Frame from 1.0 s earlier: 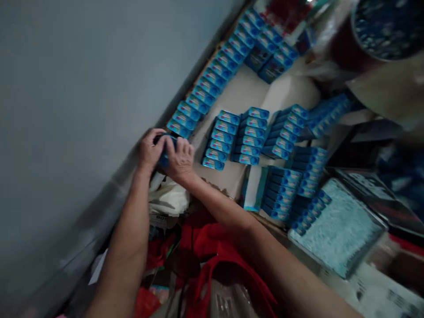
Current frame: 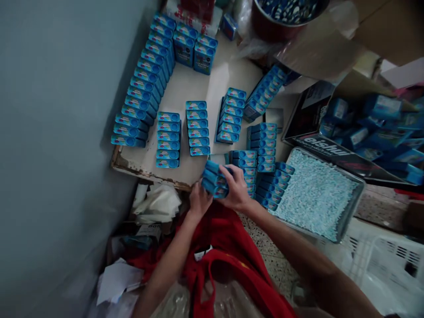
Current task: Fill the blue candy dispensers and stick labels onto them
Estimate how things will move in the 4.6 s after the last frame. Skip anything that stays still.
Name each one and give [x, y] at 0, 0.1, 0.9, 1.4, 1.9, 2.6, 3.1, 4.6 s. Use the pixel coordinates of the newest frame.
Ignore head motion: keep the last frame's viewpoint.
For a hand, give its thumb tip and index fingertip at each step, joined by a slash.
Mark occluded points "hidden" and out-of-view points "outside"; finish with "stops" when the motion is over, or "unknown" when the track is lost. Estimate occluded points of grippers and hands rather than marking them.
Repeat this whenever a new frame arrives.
bunch of blue candy dispensers: [215, 179] [221, 172] [222, 161] stops
bunch of blue candy dispensers: [128, 131] [128, 131] [129, 138] [131, 134] [167, 208] [213, 185] [212, 181] [208, 180]
blue display tray: [217, 180] [218, 181] [215, 177] [215, 177] [215, 177] [219, 175] [217, 171] [215, 171]
right hand: [215, 192]/[217, 165] [223, 184]/[223, 159] [173, 164]/[170, 145] [127, 146]/[121, 124] [164, 221]/[163, 190] [214, 195]/[212, 181] [214, 185]/[215, 170] [246, 177]/[252, 158]

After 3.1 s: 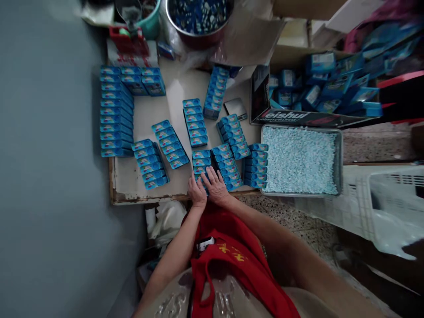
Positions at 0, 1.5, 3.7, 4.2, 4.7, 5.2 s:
blue display tray of dispensers: [150, 164] [150, 164] [215, 142] [243, 141] stops
blue display tray of dispensers: [195, 123] [195, 123] [195, 123] [195, 123] [189, 115] [177, 87]
left hand: [197, 177]/[194, 171] [203, 171]/[191, 169] [209, 137]/[193, 132] [193, 134]/[192, 136] [190, 124]/[187, 126] [165, 90]/[168, 97]
right hand: [204, 186]/[200, 173] [228, 169]/[226, 150] [229, 145]/[231, 145] [206, 89]/[207, 96] [174, 99]/[185, 100] [172, 60]/[184, 72]

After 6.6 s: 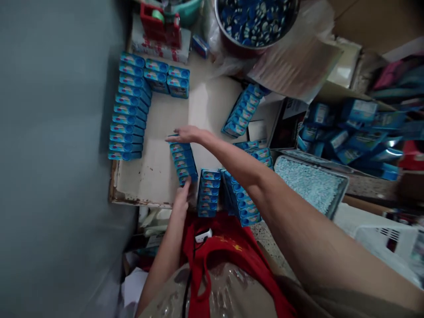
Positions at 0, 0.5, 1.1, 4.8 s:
blue display tray of dispensers: [184, 163] [171, 178] [221, 198] [213, 211]
left hand: [192, 175]/[193, 181] [158, 176]/[155, 169] [220, 183]/[215, 165] [153, 253]/[154, 244]
right hand: [166, 140]/[178, 136] [192, 182]/[202, 180] [224, 226]/[224, 227] [172, 253]/[181, 243]

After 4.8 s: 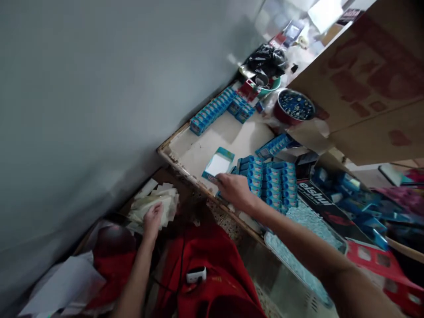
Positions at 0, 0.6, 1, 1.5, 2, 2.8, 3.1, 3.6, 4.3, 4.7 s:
blue display tray: [219, 166] [230, 134] [227, 135] [227, 135] [227, 135] [230, 129] [235, 105] [235, 105] [236, 115] [234, 117]
bunch of blue candy dispensers: [201, 122] [201, 122] [201, 122] [198, 122] [198, 124] [231, 128] [235, 128] stops
bunch of blue candy dispensers: [212, 110] [212, 110] [212, 110] [212, 110] [212, 110] [212, 110] [208, 111] [207, 110] [224, 138] [224, 140]
left hand: [167, 201]/[165, 200] [188, 145]/[178, 140] [188, 149]/[179, 144] [198, 112]/[197, 112] [187, 116]/[189, 117] [219, 140]/[219, 136] [210, 109]/[209, 107] [207, 105]/[208, 103] [219, 139]/[226, 125] [218, 141]/[224, 128]
right hand: [214, 181]/[216, 185] [233, 139]/[230, 134] [209, 132]/[210, 119] [193, 128]/[204, 116] [197, 132]/[201, 112] [227, 133]/[236, 117] [211, 121]/[221, 109] [203, 116]/[211, 102] [225, 141]/[228, 126] [227, 141]/[226, 129]

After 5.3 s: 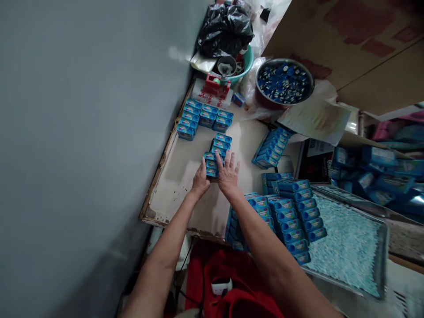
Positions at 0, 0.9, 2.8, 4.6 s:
left hand: [208, 177]/[204, 157] [226, 160]/[209, 150] outside [167, 264]/[167, 254]
right hand: [218, 169]/[215, 154] [234, 172]/[235, 163] outside [174, 255]/[172, 253]

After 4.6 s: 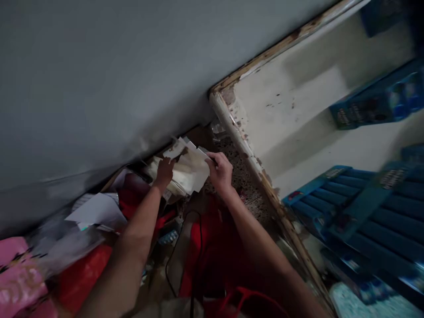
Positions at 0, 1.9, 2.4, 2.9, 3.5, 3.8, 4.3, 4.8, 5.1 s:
blue display tray: [318, 202] [318, 202] [318, 202] [318, 202] [318, 202] [318, 202] [337, 201] [361, 182] [356, 186]
flat blue and white carton blank: [193, 168] [254, 246] [262, 269] [287, 310] [310, 306] [304, 295] [308, 276] [307, 253] [302, 248]
left hand: [172, 171]/[176, 163] [213, 178]/[218, 174] [225, 174]/[223, 171] [218, 188]/[212, 188] [309, 314]/[303, 277] [312, 243]/[313, 224] [325, 215]/[346, 192] [349, 197]/[378, 166] [345, 219]/[346, 198]
right hand: [206, 161]/[202, 158] [273, 275]/[266, 276] [267, 294]/[259, 293] outside outside [348, 310]/[340, 294] [357, 285]/[346, 265] [373, 263]/[366, 246] [367, 270]/[360, 249]

